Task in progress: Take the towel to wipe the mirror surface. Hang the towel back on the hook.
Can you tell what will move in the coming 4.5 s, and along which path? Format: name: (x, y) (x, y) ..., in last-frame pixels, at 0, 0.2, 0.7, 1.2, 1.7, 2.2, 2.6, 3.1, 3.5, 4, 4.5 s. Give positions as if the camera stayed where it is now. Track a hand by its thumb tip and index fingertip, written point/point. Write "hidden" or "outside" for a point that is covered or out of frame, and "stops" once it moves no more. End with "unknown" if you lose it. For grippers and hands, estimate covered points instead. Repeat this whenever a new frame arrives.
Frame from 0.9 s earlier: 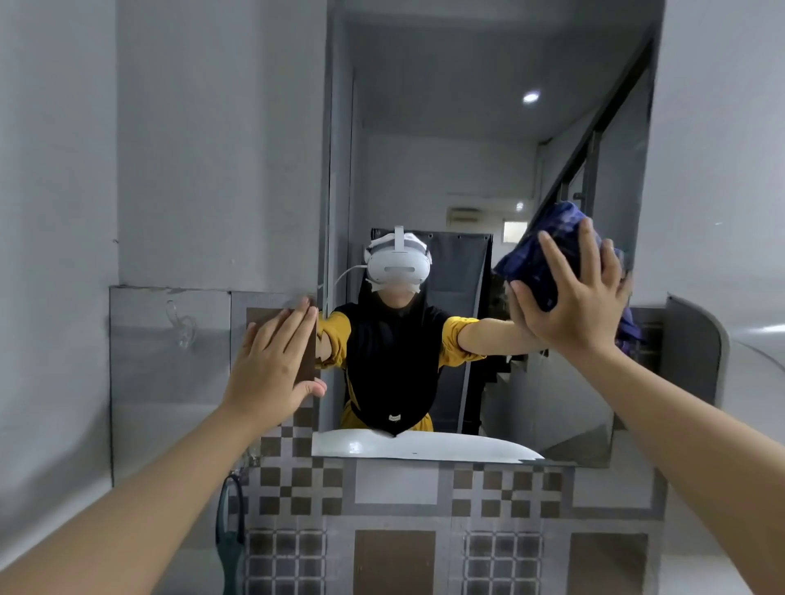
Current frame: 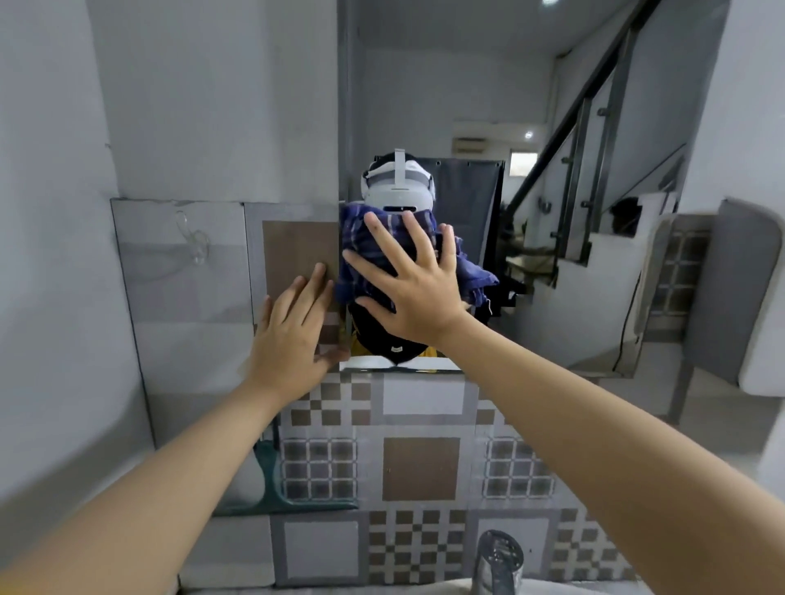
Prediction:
blue plaid towel: (405, 255) (435, 272) (615, 273) (473, 330) (367, 352) (339, 338) (228, 372) (173, 358) (179, 332) (182, 321) (194, 260)
left hand: (350, 354)/(330, 281) (346, 359)/(329, 286) (353, 355)/(326, 287) (339, 359)/(326, 285) (293, 363)/(275, 296) (310, 322)/(320, 291) (226, 304)/(244, 273) (165, 306)/(177, 249) (110, 274)/(136, 254) (103, 226)/(151, 225) (107, 193)/(154, 175)
right hand: (361, 287)/(355, 246) (404, 303)/(389, 263) (575, 282)/(613, 241) (430, 325)/(479, 304) (348, 370)/(334, 337) (333, 368)/(333, 322) (254, 315)/(250, 299) (193, 288)/(203, 263) (243, 258)/(202, 260) (200, 266)/(210, 239) (235, 192)/(208, 174)

